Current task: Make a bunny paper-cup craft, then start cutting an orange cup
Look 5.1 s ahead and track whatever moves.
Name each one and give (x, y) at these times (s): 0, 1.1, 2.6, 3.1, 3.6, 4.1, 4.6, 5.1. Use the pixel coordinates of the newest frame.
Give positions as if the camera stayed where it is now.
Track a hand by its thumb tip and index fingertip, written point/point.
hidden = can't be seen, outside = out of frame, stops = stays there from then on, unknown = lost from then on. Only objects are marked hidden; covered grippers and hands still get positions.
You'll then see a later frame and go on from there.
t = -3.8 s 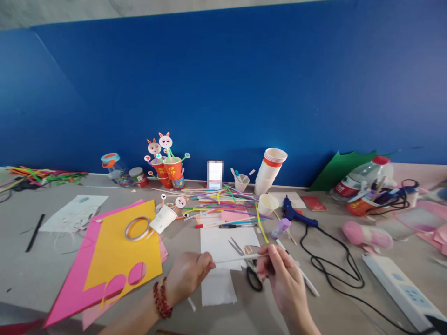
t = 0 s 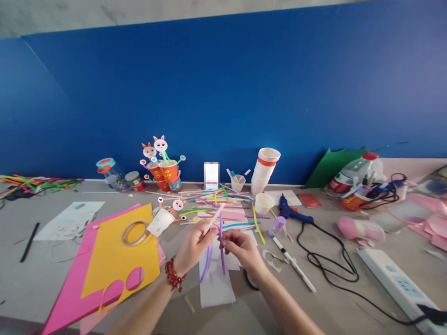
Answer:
white paper stick: (208, 227) (196, 221) (209, 231) (210, 231) (206, 231) (205, 231) (207, 231) (213, 238)
purple pipe cleaner: (215, 244) (214, 239) (221, 250) (221, 250) (220, 249) (218, 248) (217, 253) (220, 256)
left hand: (217, 232)/(221, 233) (207, 225)/(208, 228) (223, 234)/(221, 240) (222, 234)/(219, 240) (220, 233)/(215, 240) (220, 233)/(218, 241) (222, 235)/(219, 245) (228, 243)/(229, 251)

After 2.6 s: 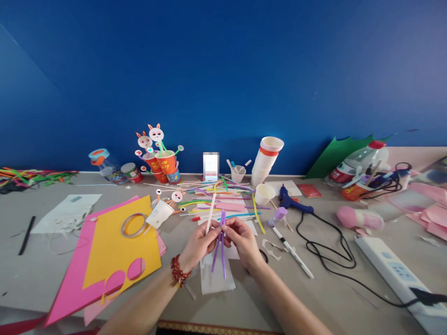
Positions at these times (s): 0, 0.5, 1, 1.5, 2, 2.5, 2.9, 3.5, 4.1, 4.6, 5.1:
white paper stick: (209, 223) (209, 223) (206, 223) (205, 223) (207, 223) (213, 230) (221, 233) (223, 238) (220, 246) (201, 247) (215, 251)
purple pipe cleaner: (221, 242) (221, 241) (220, 240) (218, 240) (217, 244) (220, 247) (224, 246) (234, 234) stops
left hand: (223, 226)/(221, 232) (222, 226)/(219, 232) (220, 225)/(215, 232) (220, 225)/(218, 233) (222, 227)/(219, 236) (228, 234)/(229, 242) (230, 237)/(228, 249) (228, 246)/(225, 258) (222, 252)/(216, 268) (215, 256)/(211, 262) (222, 257)/(218, 270)
right hand: (223, 226)/(226, 227) (223, 226)/(225, 227) (222, 227)/(221, 229) (222, 228)/(218, 227) (223, 228)/(222, 238) (222, 228)/(222, 233) (229, 222)/(233, 232) (243, 213)/(242, 218) stops

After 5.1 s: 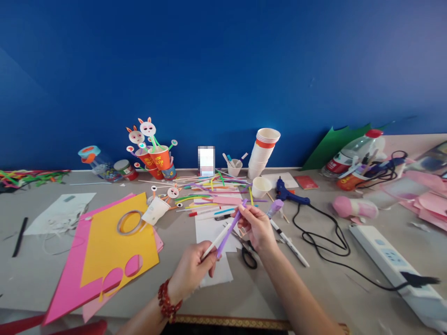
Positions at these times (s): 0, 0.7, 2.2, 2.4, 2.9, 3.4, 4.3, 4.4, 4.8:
white paper stick: (212, 246) (203, 228) (203, 224) (206, 226) (210, 232) (211, 232) (209, 235) (210, 235) (205, 225)
purple pipe cleaner: (229, 230) (218, 244) (210, 245) (212, 248) (212, 257) (212, 258) (206, 259) (206, 261) (215, 251)
black-handled scissors: (247, 252) (247, 252) (253, 241) (257, 253) (249, 256) (249, 256) (249, 258) (249, 257) (239, 240)
left hand: (219, 251)/(215, 264) (216, 236)/(216, 239) (221, 231)/(224, 238) (223, 234)/(226, 241) (227, 243)/(229, 253) (228, 244)/(230, 254) (225, 247)/(226, 258) (225, 247)/(226, 257) (224, 231)/(226, 235)
right hand: (239, 207)/(237, 212) (222, 220)/(226, 229) (257, 248)/(260, 248) (253, 258)/(264, 257) (244, 262)/(261, 259) (242, 263)/(263, 261) (241, 265)/(266, 262) (242, 261)/(267, 261) (230, 255)/(233, 248)

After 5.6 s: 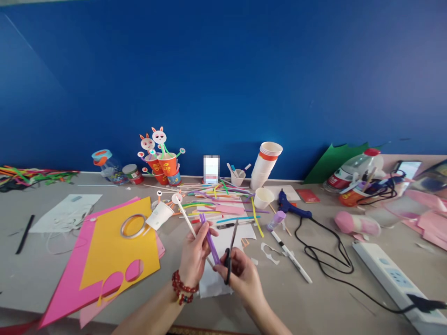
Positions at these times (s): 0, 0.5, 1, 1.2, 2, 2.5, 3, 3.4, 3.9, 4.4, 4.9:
white paper stick: (193, 232) (193, 231) (231, 287) (225, 257) (206, 243) (206, 241) (201, 237) (199, 236) (207, 235) (217, 233) (221, 241)
purple pipe cleaner: (211, 242) (211, 242) (207, 242) (221, 252) (209, 267) (208, 266) (210, 262) (211, 257) (219, 254) (225, 250) (219, 244)
black-handled scissors: (230, 256) (232, 255) (237, 246) (238, 243) (244, 272) (244, 271) (244, 262) (249, 257) (250, 270) stops
left hand: (209, 222)/(211, 224) (204, 222)/(205, 217) (220, 263)/(233, 254) (227, 257)/(234, 263) (227, 253)/(225, 270) (224, 251)/(219, 271) (220, 241)/(222, 246) (216, 231)/(218, 236) (223, 232)/(226, 238) (220, 229)/(224, 238) (225, 238)/(224, 256)
right hand: (213, 267)/(225, 265) (217, 264)/(228, 262) (227, 260)/(231, 259) (232, 249)/(234, 256) (237, 280)/(251, 284) (237, 280)/(255, 284) (250, 271)/(252, 266) (259, 264)/(258, 259) (222, 272)/(215, 272) (228, 236)/(230, 240) (222, 232)/(229, 231)

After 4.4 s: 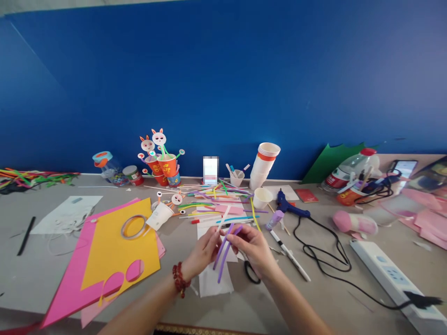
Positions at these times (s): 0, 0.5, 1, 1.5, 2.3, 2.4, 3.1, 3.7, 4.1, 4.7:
white paper stick: (217, 233) (220, 241) (222, 256) (221, 259) (220, 267) (220, 264) (219, 268) (219, 262) (201, 243) (164, 226)
purple pipe cleaner: (225, 249) (219, 243) (223, 256) (223, 256) (222, 257) (222, 254) (220, 260) (220, 257) (201, 233) (165, 221)
left hand: (220, 229)/(224, 238) (224, 238)/(224, 255) (230, 247)/(231, 269) (229, 241)/(234, 256) (233, 239)/(234, 248) (233, 240)/(234, 248) (233, 239)/(235, 248) (232, 237)/(232, 249) (209, 217)/(210, 224) (170, 210)/(175, 216)
right hand: (228, 236)/(230, 240) (221, 232)/(228, 231) (224, 227)/(219, 228) (225, 227)/(222, 236) (225, 227)/(221, 235) (225, 227)/(221, 234) (224, 228)/(220, 236) (223, 228)/(220, 238) (226, 224)/(223, 230) (207, 221)/(203, 225)

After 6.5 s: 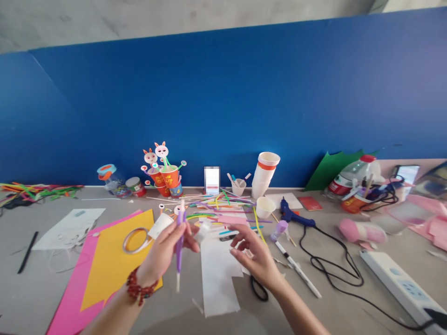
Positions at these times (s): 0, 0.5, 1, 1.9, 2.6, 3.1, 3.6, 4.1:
white paper stick: (180, 245) (208, 250) (204, 251) (210, 247) (202, 266) (203, 266) (205, 257) (206, 257)
purple pipe cleaner: (180, 241) (209, 246) (204, 247) (213, 240) (205, 257) (206, 258) (209, 248) (211, 250)
small clear tape roll: (203, 230) (226, 244) (224, 251) (229, 243) (225, 248) stops
left hand: (185, 223)/(188, 232) (215, 232)/(218, 244) (212, 231)/(214, 242) (218, 243)/(220, 252) (216, 242)/(216, 249) (216, 243)/(216, 252) (217, 250)/(214, 253) (218, 251)/(218, 252)
right hand: (232, 248)/(230, 228) (229, 245)/(229, 236) (228, 255)/(226, 246) (229, 254)/(230, 247) (225, 255)/(227, 250) stops

